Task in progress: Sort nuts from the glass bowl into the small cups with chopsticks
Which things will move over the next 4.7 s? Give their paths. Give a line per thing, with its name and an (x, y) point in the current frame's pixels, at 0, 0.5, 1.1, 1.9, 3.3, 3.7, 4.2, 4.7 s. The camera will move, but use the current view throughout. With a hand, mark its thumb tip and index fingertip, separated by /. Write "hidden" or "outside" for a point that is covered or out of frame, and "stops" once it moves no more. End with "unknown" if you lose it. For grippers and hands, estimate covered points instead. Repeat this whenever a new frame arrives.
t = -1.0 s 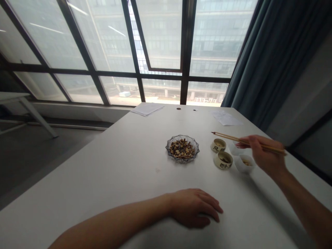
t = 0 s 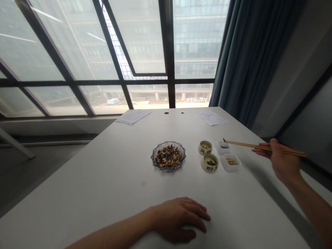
pair of wooden chopsticks: (262, 147) (264, 148) (202, 153) (178, 150) (235, 140) (255, 139) (241, 141) (190, 150)
small dark nut: hidden hidden hidden hidden (205, 132) (222, 144) hidden hidden
right hand: (269, 139)/(262, 146) (269, 139)/(260, 145) (202, 147)/(197, 153) (175, 144)/(174, 151) (239, 131)/(232, 138) (256, 128)/(254, 136) (242, 131)/(236, 138) (189, 143)/(188, 149)

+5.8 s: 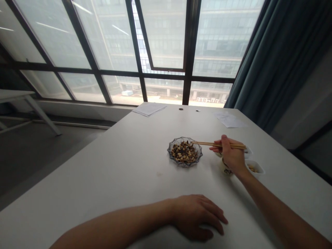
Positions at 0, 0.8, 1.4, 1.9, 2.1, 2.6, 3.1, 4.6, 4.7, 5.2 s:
pair of wooden chopsticks: (218, 145) (296, 145) (294, 144) (265, 150) (234, 148) (206, 142) (204, 144) (270, 151) (261, 150) (209, 136)
small dark nut: (191, 142) (247, 142) hidden hidden hidden hidden hidden hidden hidden hidden
left hand: (211, 238)/(224, 237) (211, 238)/(225, 237) (211, 236)/(225, 237) (210, 234)/(224, 237) (210, 233)/(224, 238) (210, 236)/(223, 239) (211, 236)/(223, 239) (212, 229)/(226, 237) (212, 229)/(226, 237) (212, 225)/(225, 223)
right hand: (222, 134)/(216, 143) (300, 133)/(291, 142) (297, 130)/(287, 140) (269, 138)/(255, 146) (236, 138)/(227, 145) (204, 135)/(202, 143) (203, 136)/(201, 144) (272, 141)/(261, 146) (262, 142)/(252, 146) (206, 132)/(209, 142)

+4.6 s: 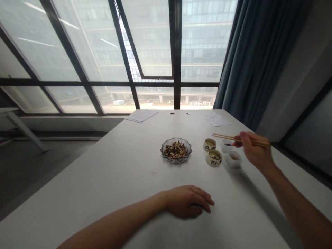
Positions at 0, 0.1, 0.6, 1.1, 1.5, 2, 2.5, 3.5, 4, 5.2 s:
pair of wooden chopsticks: (240, 140) (233, 140) (192, 133) (186, 116) (188, 128) (200, 129) (201, 136) (193, 139) (193, 139) (244, 127)
left hand: (201, 212)/(212, 216) (201, 212)/(213, 216) (201, 209)/(212, 206) (201, 208)/(212, 205) (202, 209)/(213, 206) (201, 208)/(212, 205) (202, 206)/(211, 204) (201, 201)/(209, 195) stops
right hand: (240, 132)/(235, 137) (232, 133)/(228, 138) (189, 130)/(194, 139) (185, 102)/(185, 115) (187, 119)/(188, 125) (200, 122)/(198, 128) (202, 125)/(202, 132) (193, 128)/(193, 136) (193, 130)/(192, 138) (249, 112)/(244, 118)

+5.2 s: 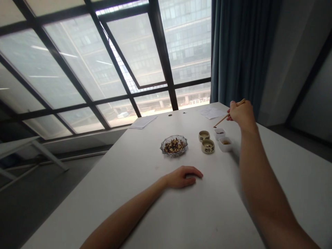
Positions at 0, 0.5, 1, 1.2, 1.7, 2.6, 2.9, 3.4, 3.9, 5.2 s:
pair of wooden chopsticks: (229, 114) (225, 115) (207, 118) (198, 121) (188, 131) (183, 135) (183, 135) (196, 122) (233, 113) (196, 122)
small dark nut: hidden hidden hidden hidden hidden hidden hidden (183, 132) (215, 125) hidden
right hand: (230, 100)/(228, 106) (226, 105)/(225, 109) (205, 107)/(206, 114) (197, 111)/(198, 119) (184, 121)/(187, 128) (180, 128)/(181, 135) (180, 128)/(181, 135) (195, 112)/(196, 119) (234, 103)/(232, 107) (193, 112)/(195, 120)

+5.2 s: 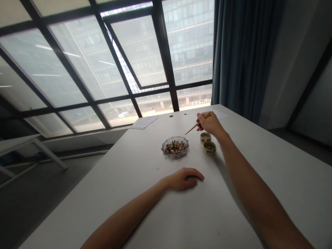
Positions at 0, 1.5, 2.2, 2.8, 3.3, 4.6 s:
pair of wooden chopsticks: (198, 124) (186, 133) (234, 114) (233, 117) (206, 117) (186, 138)
right hand: (195, 113)/(197, 121) (181, 125)/(186, 133) (234, 101)/(233, 110) (233, 106)/(232, 111) (205, 104)/(205, 115) (181, 130)/(185, 136)

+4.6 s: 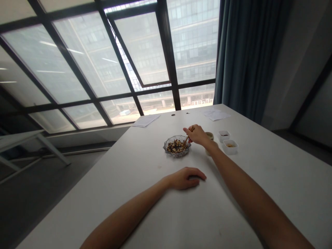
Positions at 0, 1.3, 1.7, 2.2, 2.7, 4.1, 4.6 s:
pair of wooden chopsticks: (188, 137) (193, 130) (216, 116) (238, 121) (229, 115) (187, 136) (202, 124)
small tan nut: hidden hidden (198, 127) (226, 138) hidden hidden hidden
right hand: (183, 129)/(188, 135) (189, 119)/(192, 128) (213, 103)/(215, 112) (237, 108)/(239, 114) (228, 101)/(229, 108) (183, 129)/(185, 137) (198, 112)/(201, 121)

